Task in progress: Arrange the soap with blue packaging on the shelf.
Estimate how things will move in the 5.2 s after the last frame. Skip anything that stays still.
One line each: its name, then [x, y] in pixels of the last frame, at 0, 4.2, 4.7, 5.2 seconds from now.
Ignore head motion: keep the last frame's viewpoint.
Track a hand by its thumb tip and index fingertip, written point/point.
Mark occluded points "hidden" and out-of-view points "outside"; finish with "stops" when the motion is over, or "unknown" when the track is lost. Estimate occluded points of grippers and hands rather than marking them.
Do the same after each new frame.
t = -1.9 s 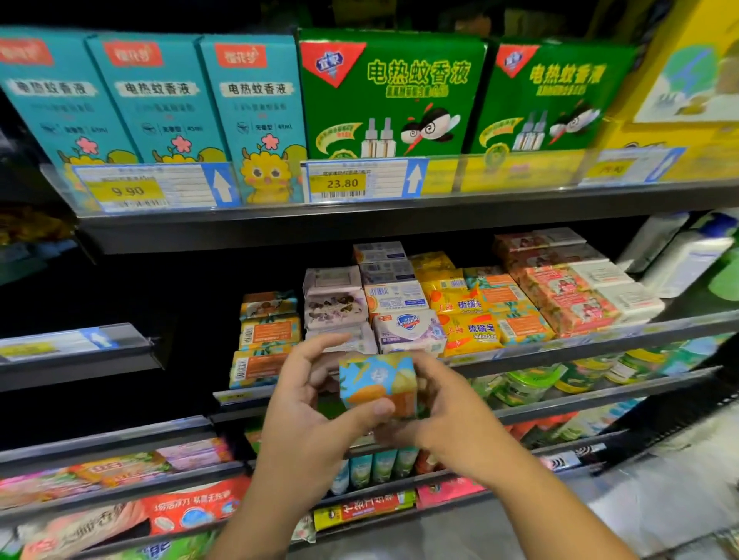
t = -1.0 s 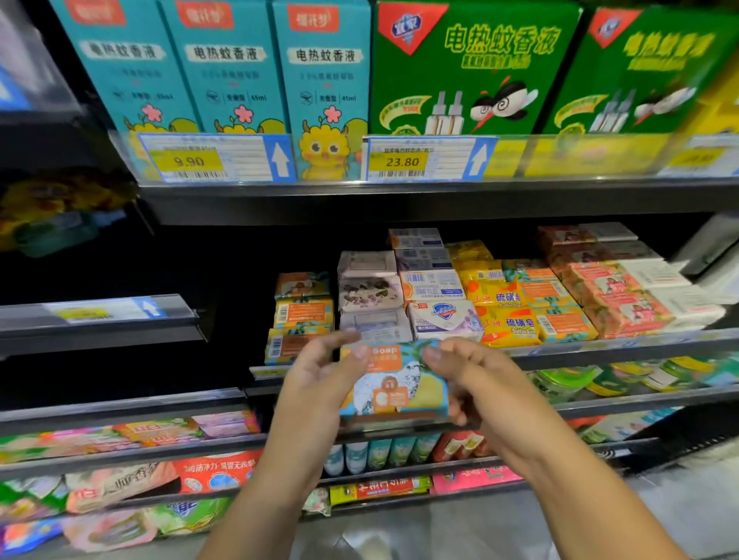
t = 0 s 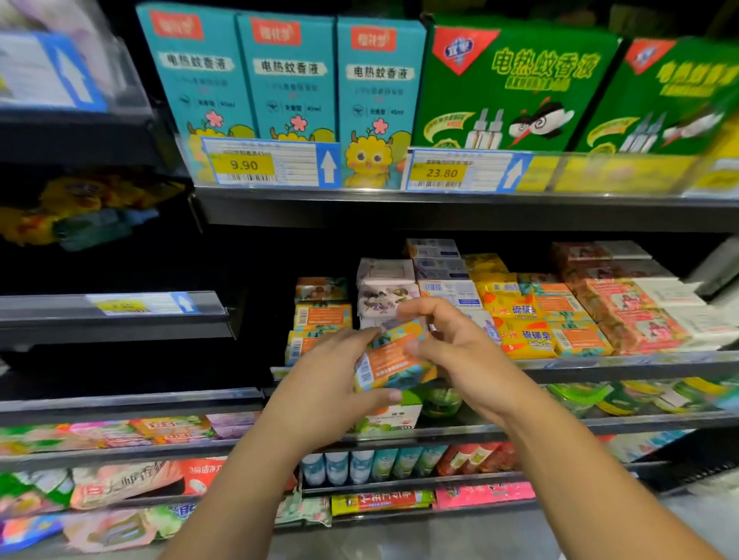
blue and orange soap box: [395, 358] [324, 267] stops
right hand: [402, 344]/[394, 315] [549, 314]/[525, 266] [551, 308]/[529, 263] [548, 314]/[527, 268]

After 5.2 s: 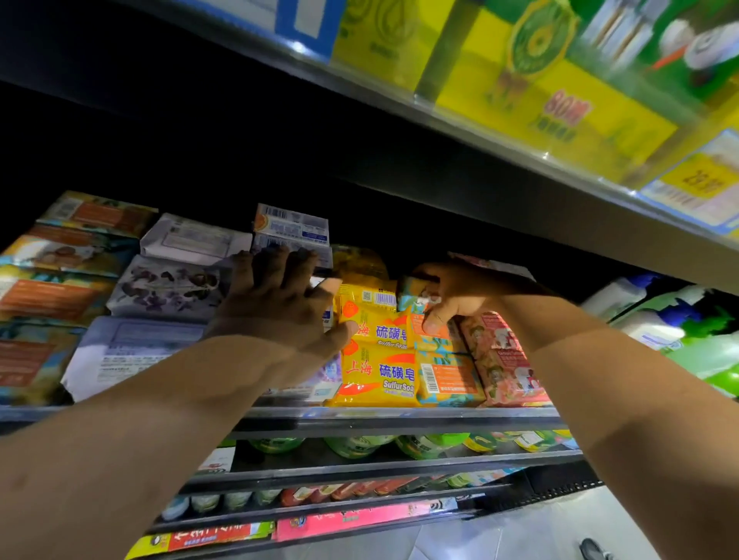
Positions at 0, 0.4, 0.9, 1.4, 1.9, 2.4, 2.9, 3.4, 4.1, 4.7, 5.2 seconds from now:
blue and orange soap box: [423, 296] [427, 290] [461, 390] outside outside outside outside [265, 480] [194, 409] [116, 393] [125, 391]
left hand: [349, 325]/[328, 284] [350, 321]/[333, 271] [366, 345]/[378, 260] outside/[562, 544] unknown
right hand: [423, 340]/[414, 277] [422, 301]/[429, 274] [457, 380]/[475, 349] [666, 524]/[548, 509] outside outside unknown

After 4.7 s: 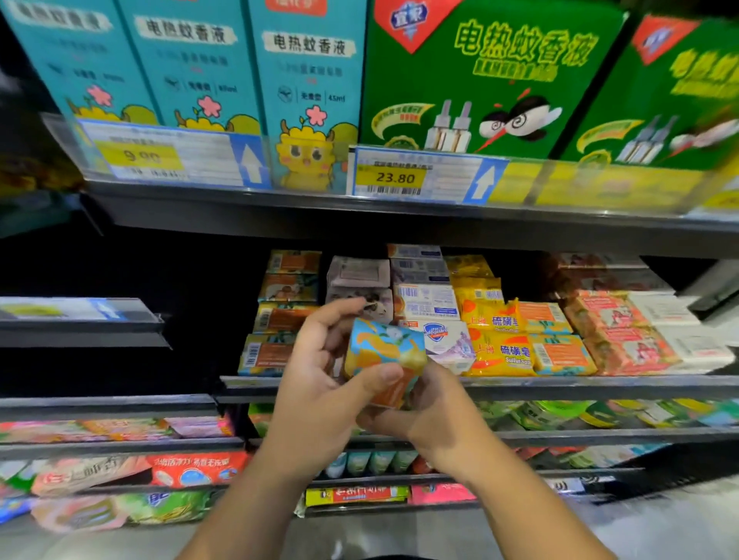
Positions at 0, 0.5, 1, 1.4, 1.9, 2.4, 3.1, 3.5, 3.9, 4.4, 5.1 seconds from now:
blue and orange soap box: [385, 360] [394, 358] [362, 355] [367, 322] [332, 309] [292, 278] stops
left hand: [402, 374]/[365, 310] [410, 403]/[384, 312] [337, 319]/[326, 312] [354, 324]/[352, 298] [337, 333]/[314, 284] [284, 294]/[290, 263] [420, 299]/[422, 275] [507, 348]/[494, 304] [503, 347]/[491, 305] [502, 348]/[486, 302] [502, 353]/[497, 319]
right hand: [363, 425]/[364, 371] [384, 394]/[402, 318] [382, 336]/[379, 351] [386, 292]/[376, 300] [364, 311]/[361, 278] [344, 350]/[354, 290] [491, 330]/[488, 305] [561, 348]/[534, 305] [562, 357]/[522, 289] [558, 357]/[519, 291] [552, 344]/[529, 297]

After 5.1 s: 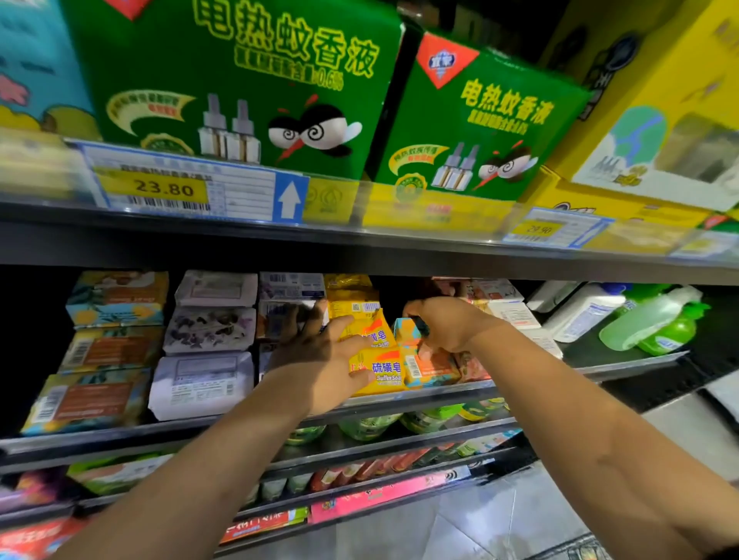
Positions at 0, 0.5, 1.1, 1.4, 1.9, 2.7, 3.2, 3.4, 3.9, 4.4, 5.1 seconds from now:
blue and orange soap box: [412, 330] [417, 334] [320, 410] [334, 429] [361, 399] [458, 435] [458, 437] [464, 437] [423, 415] [430, 406] [456, 412]
left hand: [373, 369]/[371, 333] [372, 357]/[365, 311] [299, 397]/[287, 364] [310, 461]/[314, 405] [332, 385]/[336, 355] [425, 404]/[418, 381] [471, 437]/[421, 401] [454, 457]/[428, 416] [407, 416]/[382, 367] [400, 472]/[398, 387] [480, 446]/[461, 377]
right hand: [423, 354]/[404, 308] [411, 350]/[411, 308] [340, 412]/[354, 351] [364, 400]/[368, 401] [374, 412]/[373, 378] [474, 410]/[455, 389] [462, 441]/[442, 407] [459, 409]/[461, 392] [438, 426]/[426, 385] [457, 455]/[436, 372] [422, 464]/[424, 387]

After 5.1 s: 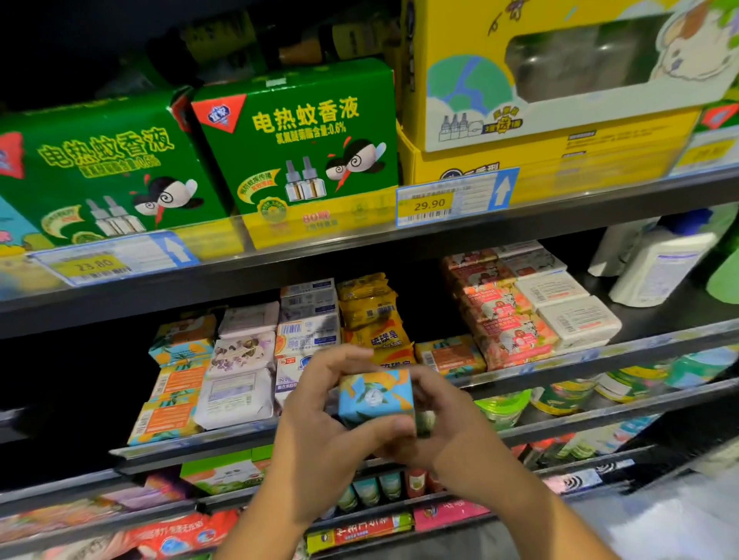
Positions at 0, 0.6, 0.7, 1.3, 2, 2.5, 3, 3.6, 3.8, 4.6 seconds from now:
blue and orange soap box: [378, 398] [383, 427] [366, 414] [371, 438] [309, 398] [173, 368] [182, 363] [174, 372] stops
left hand: [418, 431]/[377, 365] [392, 462]/[365, 391] [382, 467]/[329, 387] [335, 424]/[334, 416] [336, 430]/[306, 356] [181, 405]/[159, 361] [185, 395]/[183, 360] [276, 361]/[276, 347] [310, 359]/[312, 340] [402, 358]/[401, 330]
right hand: [376, 453]/[380, 380] [374, 460]/[383, 364] [390, 442]/[400, 356] [385, 408]/[383, 406] [326, 394]/[292, 357] [280, 373]/[300, 324] [280, 376]/[296, 321] [299, 355]/[295, 334] [375, 342]/[374, 323] [446, 366]/[438, 339]

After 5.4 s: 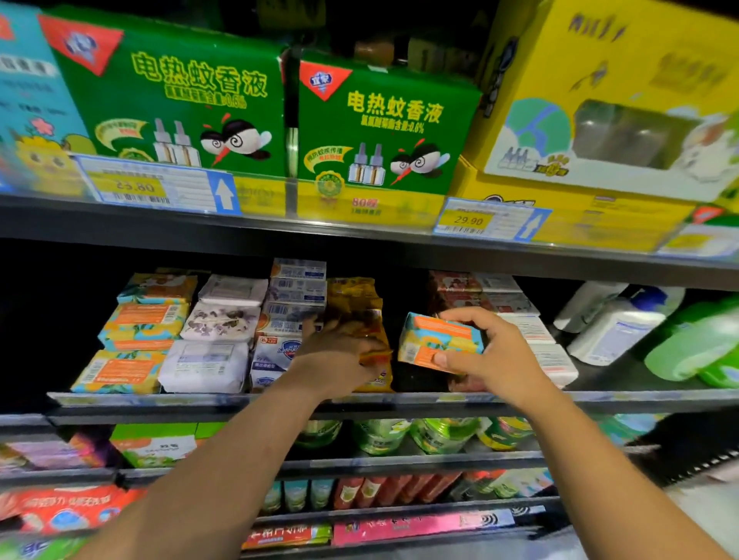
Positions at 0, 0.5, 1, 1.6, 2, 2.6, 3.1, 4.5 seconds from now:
blue and orange soap box: [441, 344] [448, 421] [376, 442] [424, 441] [446, 468] [416, 483] [395, 472] [424, 445]
left hand: [385, 364]/[386, 342] [390, 446]/[416, 398] [335, 417]/[334, 388] [386, 422]/[382, 394] [424, 499]/[427, 424] [394, 463]/[381, 403] [369, 420]/[364, 431] [382, 466]/[354, 393]
right hand: [437, 363]/[441, 322] [440, 401]/[433, 385] [366, 423]/[358, 400] [399, 416]/[385, 415] [443, 409]/[431, 423] [427, 405]/[406, 417] [387, 459]/[384, 430] [405, 454]/[429, 390]

